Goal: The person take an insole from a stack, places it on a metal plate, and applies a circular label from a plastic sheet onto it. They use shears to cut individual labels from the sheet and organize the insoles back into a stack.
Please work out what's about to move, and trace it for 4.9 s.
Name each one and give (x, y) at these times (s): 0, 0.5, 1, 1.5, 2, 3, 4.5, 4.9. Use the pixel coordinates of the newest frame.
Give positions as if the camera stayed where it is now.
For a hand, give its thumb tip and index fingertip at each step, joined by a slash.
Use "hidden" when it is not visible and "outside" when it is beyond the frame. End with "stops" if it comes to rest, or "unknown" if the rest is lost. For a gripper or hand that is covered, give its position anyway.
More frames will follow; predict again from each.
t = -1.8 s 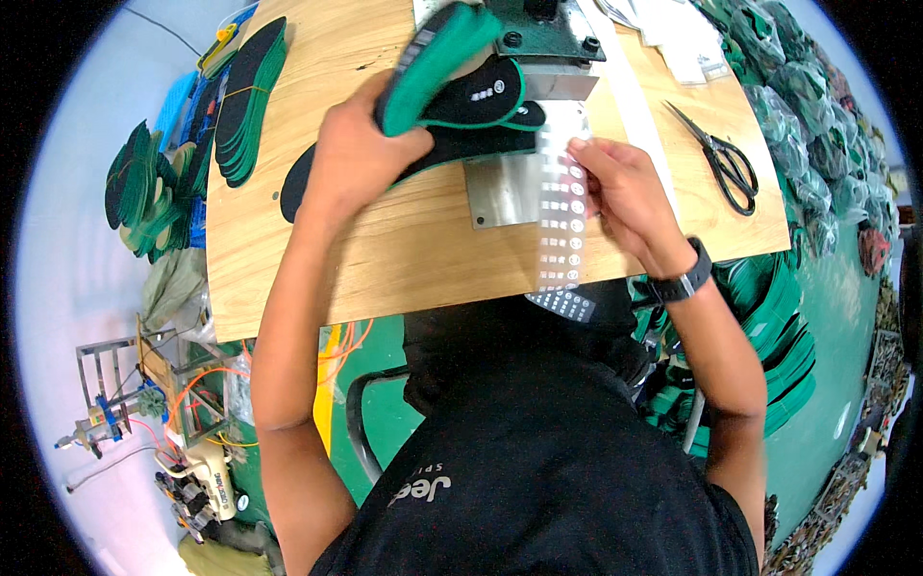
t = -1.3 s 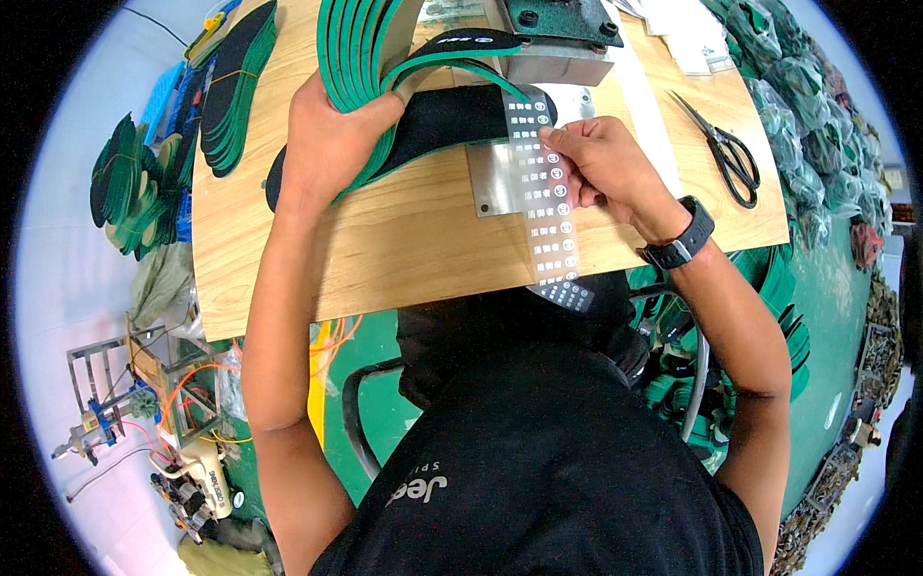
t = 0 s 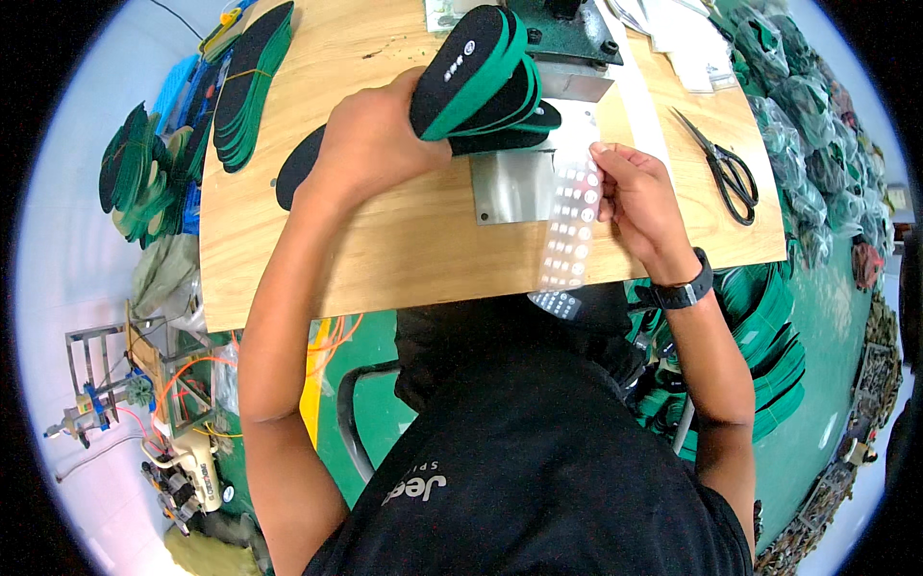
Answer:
stack of black and green insoles: (440, 112) (403, 128) (402, 129) (406, 132) (406, 137) (405, 134) (795, 149) (754, 154)
clear plastic label strip: (571, 216) (527, 207) (529, 202) (532, 204) (534, 214) (626, 190) (676, 166) (676, 166)
yellow rubber band: (249, 73) (249, 73) (249, 73) (249, 73) (249, 73) (249, 73) (249, 73) (267, 120)
left hand: (437, 141)/(422, 75) (390, 108)/(377, 90) (397, 103)/(385, 82) (401, 110)/(390, 91) (408, 111)/(390, 90) (424, 165)/(393, 81) (187, 122)/(180, 112) (260, 98)/(221, 94)
right hand: (595, 146)/(590, 168) (536, 152)/(541, 181) (539, 144)/(546, 174) (534, 146)/(548, 178) (535, 149)/(547, 181) (647, 91)/(642, 104) (811, 155)/(814, 147) (775, 128)/(790, 117)

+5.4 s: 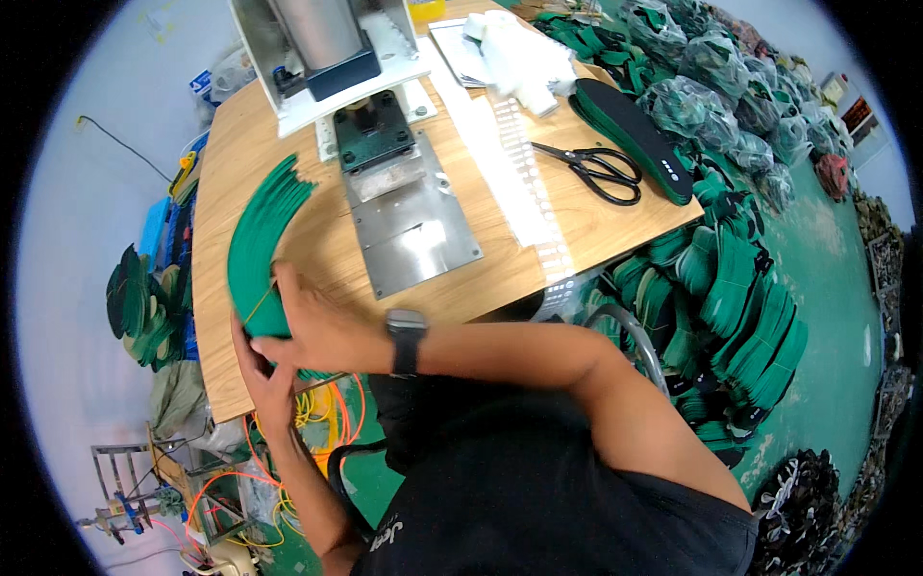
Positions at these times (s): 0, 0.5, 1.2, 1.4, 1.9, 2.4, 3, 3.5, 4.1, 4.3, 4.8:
stack of black and green insoles: (261, 259) (257, 321) (304, 319) (283, 315) (235, 343) (341, 307) (343, 302) (354, 296) (355, 295) (351, 305) (364, 298)
yellow rubber band: (260, 302) (307, 347) (327, 312) (333, 301) (351, 273) hidden hidden hidden (480, 213) (472, 227) (485, 206)
left hand: (276, 345)/(238, 309) (243, 361)/(267, 321) (285, 355)/(299, 327) (265, 389)/(263, 340) (227, 389)/(233, 339) (269, 373)/(225, 302) (307, 361)/(255, 294) (318, 344)/(274, 293) (319, 348)/(274, 297) (323, 346)/(275, 294) (326, 343)/(288, 298)
right hand: (271, 348)/(276, 276) (314, 369)/(289, 319) (390, 432)/(408, 413) (425, 445)/(440, 430) (332, 368)/(315, 283) (371, 318)/(353, 293) (410, 290)/(382, 227) (421, 276)/(409, 228) (432, 299)/(403, 220) (425, 306)/(383, 231) (437, 280)/(418, 225)

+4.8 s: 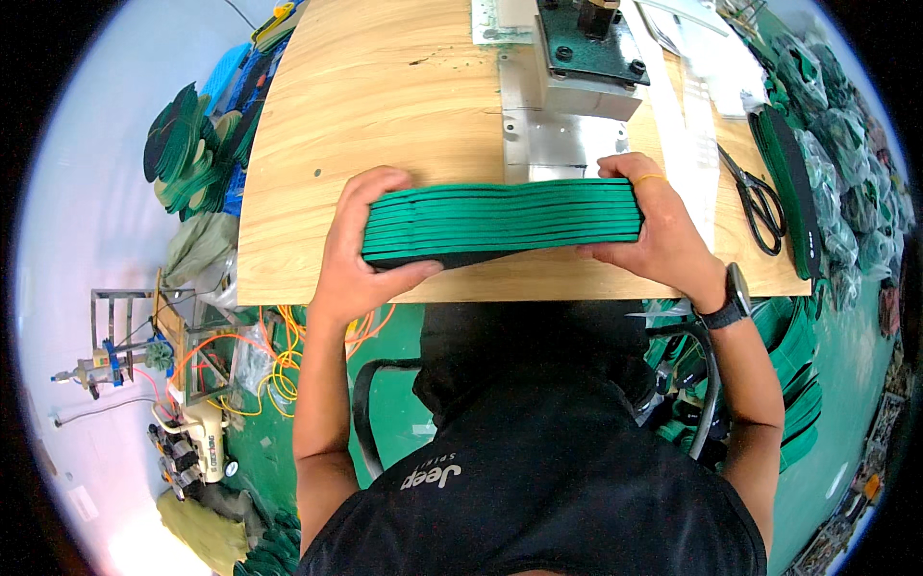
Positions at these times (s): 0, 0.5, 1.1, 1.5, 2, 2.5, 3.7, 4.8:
stack of black and green insoles: (500, 220) (508, 219) (501, 222) (512, 203) (507, 199) (499, 169) (493, 135) (493, 135)
clear plastic label strip: (701, 166) (701, 166) (701, 166) (701, 166) (701, 166) (701, 166) (708, 215) (596, 232)
yellow rubber band: (649, 177) (651, 194) (681, 187) (676, 173) (673, 186) hidden hidden hidden
left hand: (433, 259)/(406, 185) (435, 260)/(407, 180) (399, 218)/(379, 162) (414, 233)/(393, 148) (417, 252)/(402, 156) (399, 211)/(376, 97) (304, 177)/(312, 154) (587, 217)/(593, 226)
right hand: (595, 240)/(607, 171) (601, 258)/(605, 174) (620, 228)/(635, 171) (623, 234)/(635, 158) (625, 236)/(628, 162) (613, 200)/(626, 132) (707, 182)/(728, 184) (759, 227)/(771, 193)

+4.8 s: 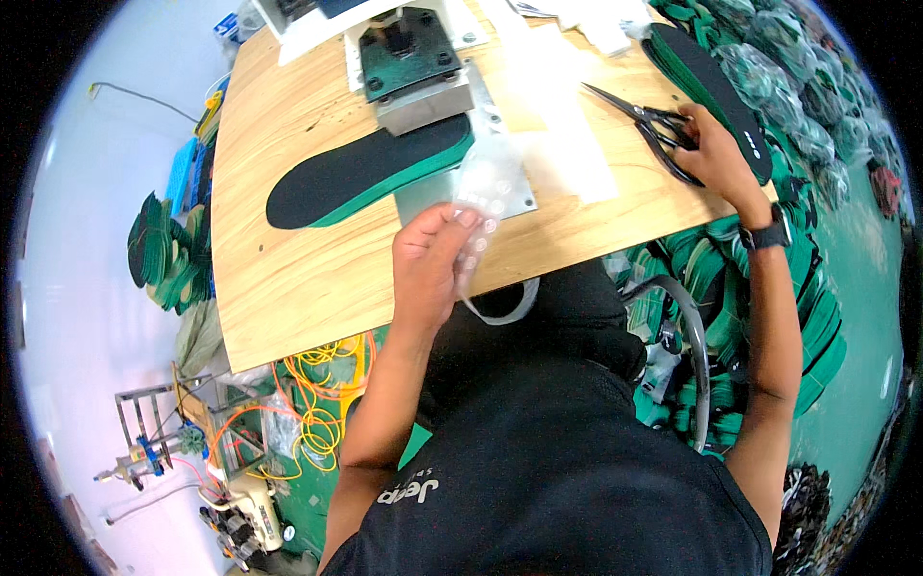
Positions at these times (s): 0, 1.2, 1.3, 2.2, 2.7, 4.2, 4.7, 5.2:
clear plastic label strip: (479, 223) (470, 253) (472, 256) (486, 265) (542, 267) (419, 194) (416, 193) (424, 200)
black shears: (653, 127) (557, 316) (555, 316) (552, 318) (671, 168) (646, 110) stops
left hand: (462, 213)/(474, 219) (467, 251)/(470, 256) (468, 251)/(471, 256) (492, 265)/(490, 272) (529, 269)/(531, 249) (403, 180)/(380, 134) (402, 185)/(383, 134) (396, 179)/(376, 145)
right hand: (684, 148)/(685, 109) (568, 384)/(543, 303) (566, 385)/(542, 303) (547, 379)/(535, 310) (665, 207)/(683, 166) (450, 148)/(453, 172) (452, 143)/(455, 165) (461, 143)/(459, 168)

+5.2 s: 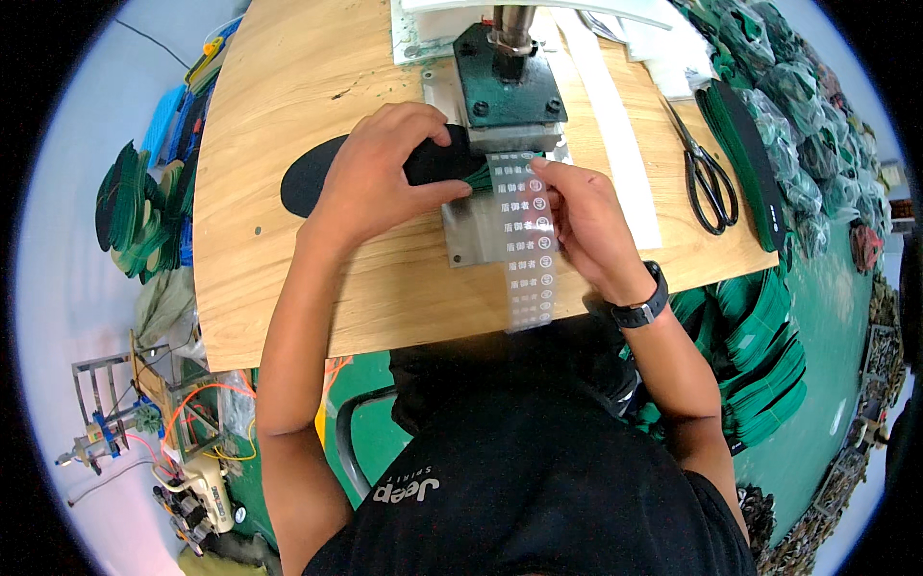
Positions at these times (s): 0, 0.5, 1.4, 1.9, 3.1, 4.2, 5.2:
stack of black and green insoles: (414, 164) (409, 162) (405, 162) (416, 161) (413, 167) (395, 166) (395, 170)
clear plastic label strip: (526, 238) (579, 242) (531, 239) (574, 248) (525, 238) (526, 233) (531, 240)
left hand: (448, 183)/(436, 138) (390, 154)/(406, 142) (439, 176)/(432, 115) (434, 173)/(430, 108) (451, 188)/(435, 105) (376, 135)/(378, 133) (371, 139)/(377, 119)
right hand: (535, 163)/(526, 189) (595, 173)/(583, 184) (537, 165)/(532, 196) (597, 170)/(581, 180) (546, 160)/(531, 197) (535, 173)/(530, 203) (548, 169)/(541, 186)

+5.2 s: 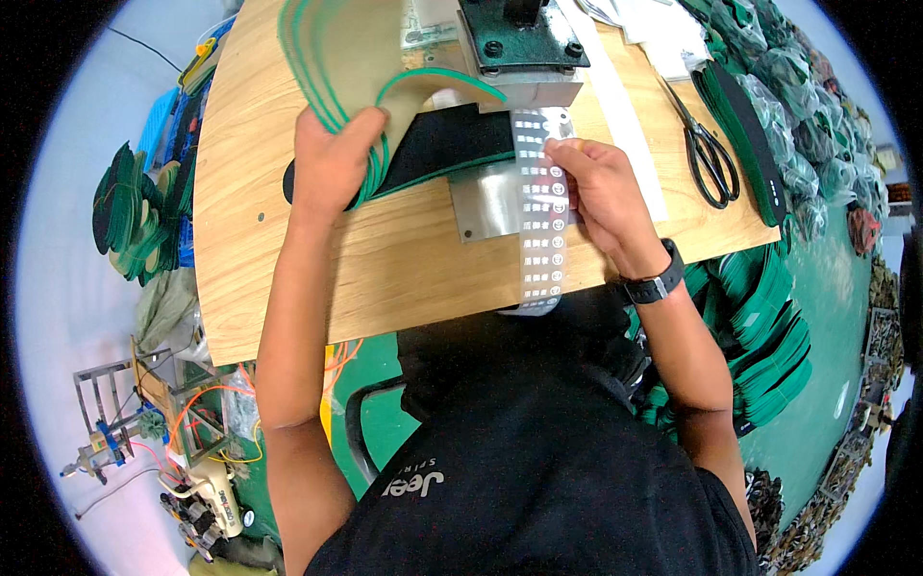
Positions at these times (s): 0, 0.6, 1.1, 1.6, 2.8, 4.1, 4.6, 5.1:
stack of black and green insoles: (407, 144) (404, 143) (430, 141) (397, 150) (412, 141) (424, 142) (397, 151) (394, 154)
clear plastic label strip: (542, 213) (539, 213) (531, 218) (526, 213) (559, 223) (537, 219) (541, 214) (524, 215)
left hand: (383, 113)/(386, 96) (394, 114)/(400, 90) (454, 163)/(437, 94) (369, 110)/(372, 108) (421, 137)/(410, 105) (447, 157)/(426, 92) (389, 128)/(381, 114) (383, 129)/(375, 123)
right hand: (557, 143)/(550, 160) (537, 148)/(539, 175) (544, 149)/(541, 177) (536, 152)/(538, 182) (575, 147)/(566, 166) (545, 155)/(545, 180) (547, 146)/(546, 172) (531, 154)/(532, 182)

